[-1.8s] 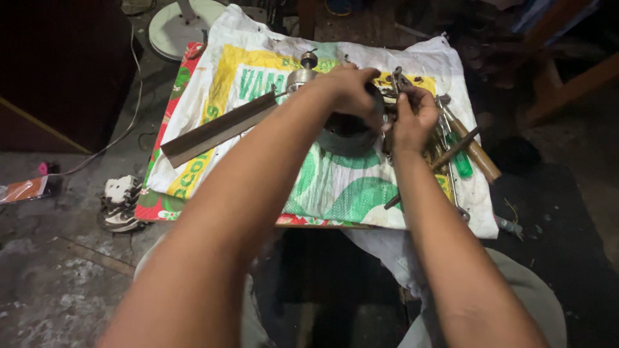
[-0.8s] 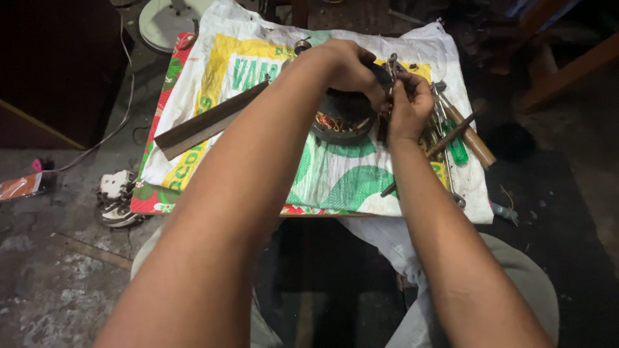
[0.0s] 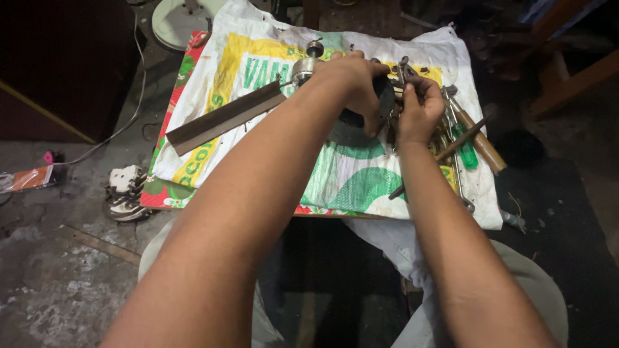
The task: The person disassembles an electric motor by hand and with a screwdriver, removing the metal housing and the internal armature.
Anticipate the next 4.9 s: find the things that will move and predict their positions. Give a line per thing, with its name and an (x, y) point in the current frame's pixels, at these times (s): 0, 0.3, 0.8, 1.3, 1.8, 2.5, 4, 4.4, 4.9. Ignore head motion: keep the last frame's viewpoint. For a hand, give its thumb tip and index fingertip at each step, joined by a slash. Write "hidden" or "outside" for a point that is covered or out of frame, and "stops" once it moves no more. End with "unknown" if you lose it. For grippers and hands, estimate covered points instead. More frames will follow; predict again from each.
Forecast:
left hand: (368, 135)/(386, 68) (362, 134)/(385, 69) (364, 135)/(384, 71) (357, 138)/(384, 72) (362, 145)/(394, 80) (357, 147)/(390, 82) (377, 115)/(359, 60) (383, 114)/(346, 60) (355, 90)/(349, 89)
right hand: (408, 86)/(410, 81) (407, 86)/(409, 81) (407, 86)/(410, 81) (408, 86)/(410, 82) (406, 87)/(411, 84) (401, 88)/(404, 86) (387, 85)/(383, 91) (392, 86)/(391, 88) (400, 96)/(398, 89)

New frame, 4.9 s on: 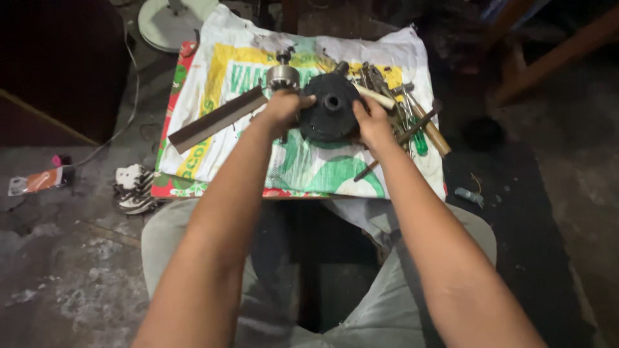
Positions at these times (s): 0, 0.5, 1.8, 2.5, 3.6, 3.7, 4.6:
black round motor housing: (330, 106) (335, 86) (327, 103) (334, 97) (329, 97) (329, 99) (327, 107)
left hand: (315, 99)/(311, 97) (316, 94)/(311, 54) (325, 136)/(307, 71) (325, 103)/(307, 79) (324, 89)/(306, 73) (323, 89)/(304, 75) (320, 80)/(300, 66)
right hand: (354, 102)/(354, 95) (367, 97)/(372, 62) (358, 121)/(354, 80) (325, 117)/(357, 82) (315, 120)/(356, 79) (310, 127)/(353, 78) (317, 132)/(351, 86)

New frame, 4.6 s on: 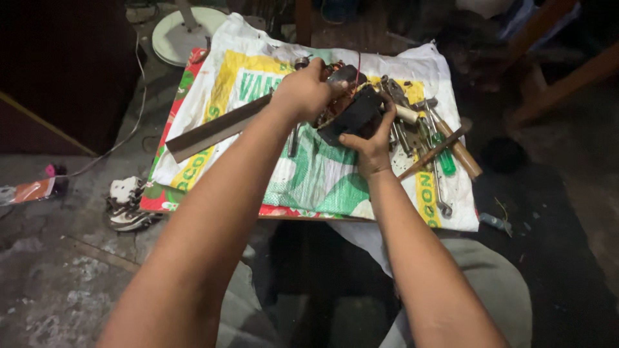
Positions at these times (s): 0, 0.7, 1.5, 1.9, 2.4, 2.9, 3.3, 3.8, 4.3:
black round motor housing: (352, 116) (352, 114) (352, 114) (354, 112) (351, 115) (351, 112) (351, 113) (351, 112) (381, 113)
stator with copper windings: (336, 87) (338, 87) (335, 92) (333, 93) (332, 94) (325, 87) (318, 91) (315, 75) (317, 76)
left hand: (346, 85)/(323, 72) (351, 81)/(359, 69) (340, 109)/(356, 92) (333, 110)/(341, 59) (350, 93)/(358, 84) (327, 110)/(340, 101) (307, 95)/(307, 51) (311, 60)/(301, 32) (310, 64)/(307, 43)
right hand: (340, 142)/(379, 94) (336, 142)/(376, 89) (339, 141)/(376, 90) (337, 140)/(375, 88) (334, 142)/(374, 87) (336, 140)/(375, 85) (337, 141)/(375, 85) (356, 137)/(374, 86) (408, 118)/(387, 104)

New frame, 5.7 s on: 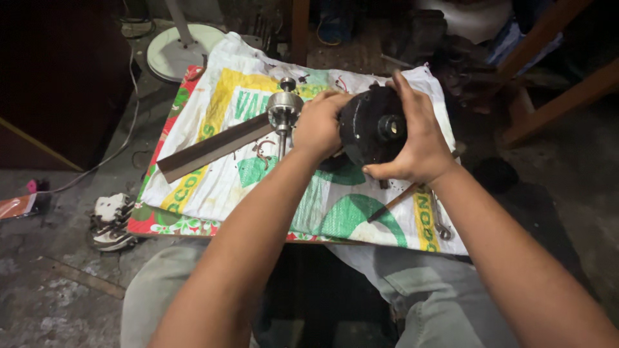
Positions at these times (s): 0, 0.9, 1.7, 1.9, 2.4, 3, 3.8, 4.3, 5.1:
black round motor housing: (374, 126) (386, 144) (391, 130) (378, 132) (442, 161) (404, 151) (393, 146) (360, 111) (366, 116)
stator with copper windings: (334, 150) (339, 136) (337, 125) (328, 128) (434, 101) (540, 323) hidden hidden hidden
left hand: (358, 118)/(360, 97) (346, 106)/(352, 94) (352, 157)/(340, 144) (355, 141)/(336, 132) (453, 168)/(453, 118) (383, 186)/(409, 150) (382, 184)/(390, 132) (363, 126)/(338, 100) (341, 145)/(332, 108)
right hand: (371, 170)/(399, 71) (383, 177)/(382, 114) (379, 154)/(399, 108) (375, 159)/(395, 117) (451, 115)/(442, 113) (558, 318)/(560, 332) (398, 140)/(424, 132) (380, 122)/(389, 101) (384, 123)/(401, 107)

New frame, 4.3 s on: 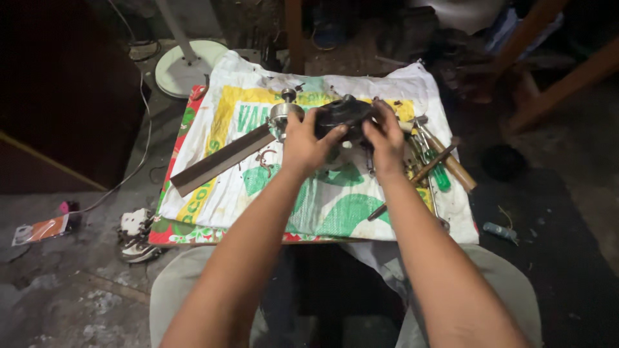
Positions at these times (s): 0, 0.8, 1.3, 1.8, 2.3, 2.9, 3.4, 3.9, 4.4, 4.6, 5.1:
black round motor housing: (343, 118) (349, 122) (334, 135) (331, 132) (335, 130) (339, 126) (329, 138) (329, 139) (330, 143) stops
silver rotor with shaft: (285, 116) (285, 116) (285, 116) (285, 116) (283, 117) (283, 102) (322, 84) (347, 114) (333, 127) (328, 130) (332, 138)
left hand: (346, 132)/(320, 109) (327, 152)/(315, 118) (315, 137)/(306, 130) (330, 146)/(310, 131) (334, 154)/(304, 131) (339, 161)/(325, 134) (318, 143)/(296, 118) (320, 146)/(296, 114) (310, 140)/(298, 118) (312, 139)/(301, 122) (310, 138)/(305, 122)
right hand: (363, 127)/(372, 105) (368, 128)/(383, 111) (362, 132)/(366, 124) (355, 140)/(362, 125) (276, 151)/(269, 149) (270, 120)/(256, 116) (340, 43)/(347, 34) (357, 75)/(362, 66) (338, 90)/(342, 82) (329, 98)/(332, 90) (342, 120)/(343, 113)

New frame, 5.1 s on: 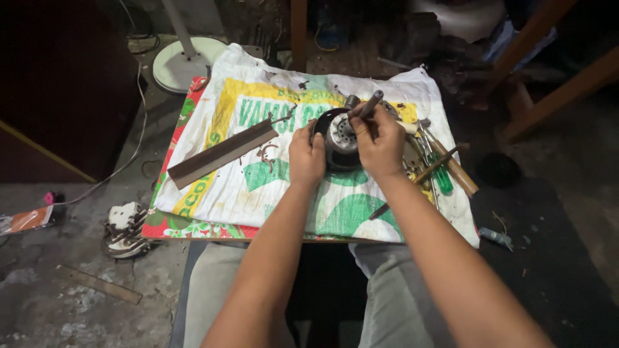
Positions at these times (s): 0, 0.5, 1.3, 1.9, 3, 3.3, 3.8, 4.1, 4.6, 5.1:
black round motor housing: (339, 143) (345, 141) (287, 89) (228, 98) (233, 99) stops
silver rotor with shaft: (344, 133) (351, 133) (286, 69) (229, 81) (237, 86) stops
rusty angle iron bar: (222, 153) (222, 153) (222, 153) (222, 153) (291, 140) (315, 153) (315, 156) stops
short dark metal chisel: hidden hidden hidden hidden (384, 151) (383, 152) (382, 154) (387, 150) (332, 147) (316, 166)
left hand: (319, 135)/(314, 119) (323, 130)/(318, 121) (257, 86)/(256, 90) (205, 96)/(199, 98) (287, 142)/(281, 135) (314, 153)/(311, 146) (312, 157)/(310, 144) (310, 158)/(310, 142) (304, 158)/(306, 145) (302, 155)/(309, 147)
right hand: (354, 117)/(356, 110) (374, 128)/(389, 105) (386, 130)/(378, 133) (372, 135)/(374, 135) (379, 159)/(372, 144) (377, 160)/(371, 145) (379, 157)/(377, 146) (383, 152)/(382, 140) (333, 150)/(327, 141) (326, 167)/(317, 163)

